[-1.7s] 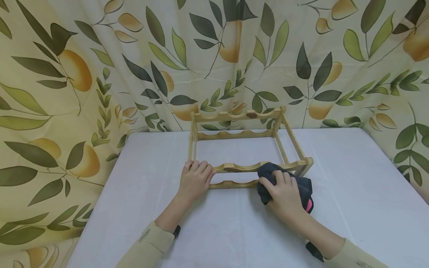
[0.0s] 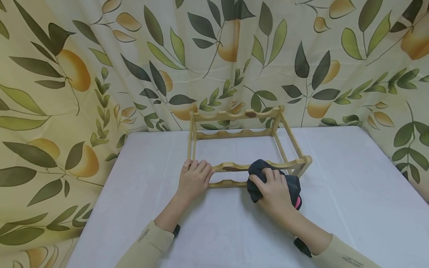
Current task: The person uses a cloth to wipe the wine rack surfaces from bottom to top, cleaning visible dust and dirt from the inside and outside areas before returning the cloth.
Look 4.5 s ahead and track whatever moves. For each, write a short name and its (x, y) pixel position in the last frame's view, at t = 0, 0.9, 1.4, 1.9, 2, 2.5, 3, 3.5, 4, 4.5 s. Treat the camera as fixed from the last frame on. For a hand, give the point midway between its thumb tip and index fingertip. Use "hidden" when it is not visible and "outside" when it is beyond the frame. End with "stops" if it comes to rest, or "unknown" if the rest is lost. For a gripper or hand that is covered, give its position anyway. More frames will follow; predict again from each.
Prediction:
dark cloth with pink patch: (273, 185) (277, 185) (247, 180) (240, 175) (240, 174) (239, 174) (247, 177) (259, 188) (242, 185) (251, 188)
right hand: (260, 184) (266, 183) (236, 181) (227, 176) (227, 176) (228, 175) (235, 177) (245, 187) (230, 187) (238, 188)

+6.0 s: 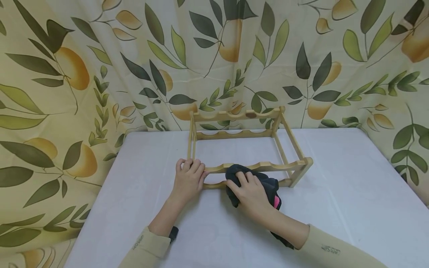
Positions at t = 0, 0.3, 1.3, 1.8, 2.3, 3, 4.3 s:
dark cloth with pink patch: (253, 188) (241, 186) (240, 186) (254, 188) (288, 177) (303, 123) (269, 125)
wooden wine rack: (245, 147) (246, 148) (245, 148) (245, 148) (246, 147) (245, 155) (244, 159)
left hand: (213, 170) (213, 169) (213, 170) (213, 170) (213, 170) (210, 178) (209, 182)
right hand: (238, 187) (229, 187) (226, 188) (240, 188) (268, 178) (285, 124) (259, 132)

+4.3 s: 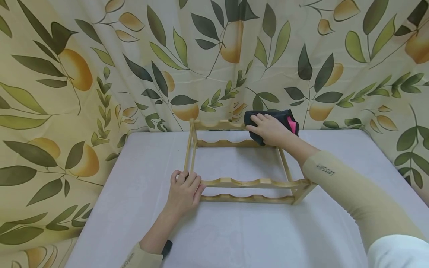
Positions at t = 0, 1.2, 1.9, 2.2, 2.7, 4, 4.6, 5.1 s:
left hand: (209, 182) (226, 184) stops
right hand: (260, 133) (259, 132) (260, 129) (261, 130) (261, 142) (260, 143) (261, 144) (263, 146)

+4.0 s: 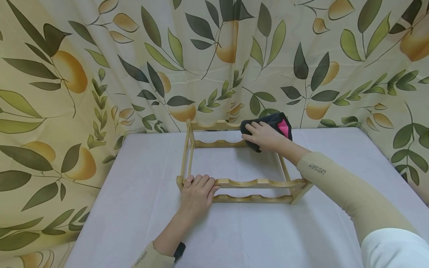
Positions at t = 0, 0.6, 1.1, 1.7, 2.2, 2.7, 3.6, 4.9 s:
dark cloth with pink patch: (267, 131) (268, 131) (269, 133) (268, 130) (267, 129) (281, 113) (337, 136) (355, 201)
right hand: (257, 143) (258, 143) (260, 146) (258, 143) (258, 139) (266, 121) (316, 141) (337, 194)

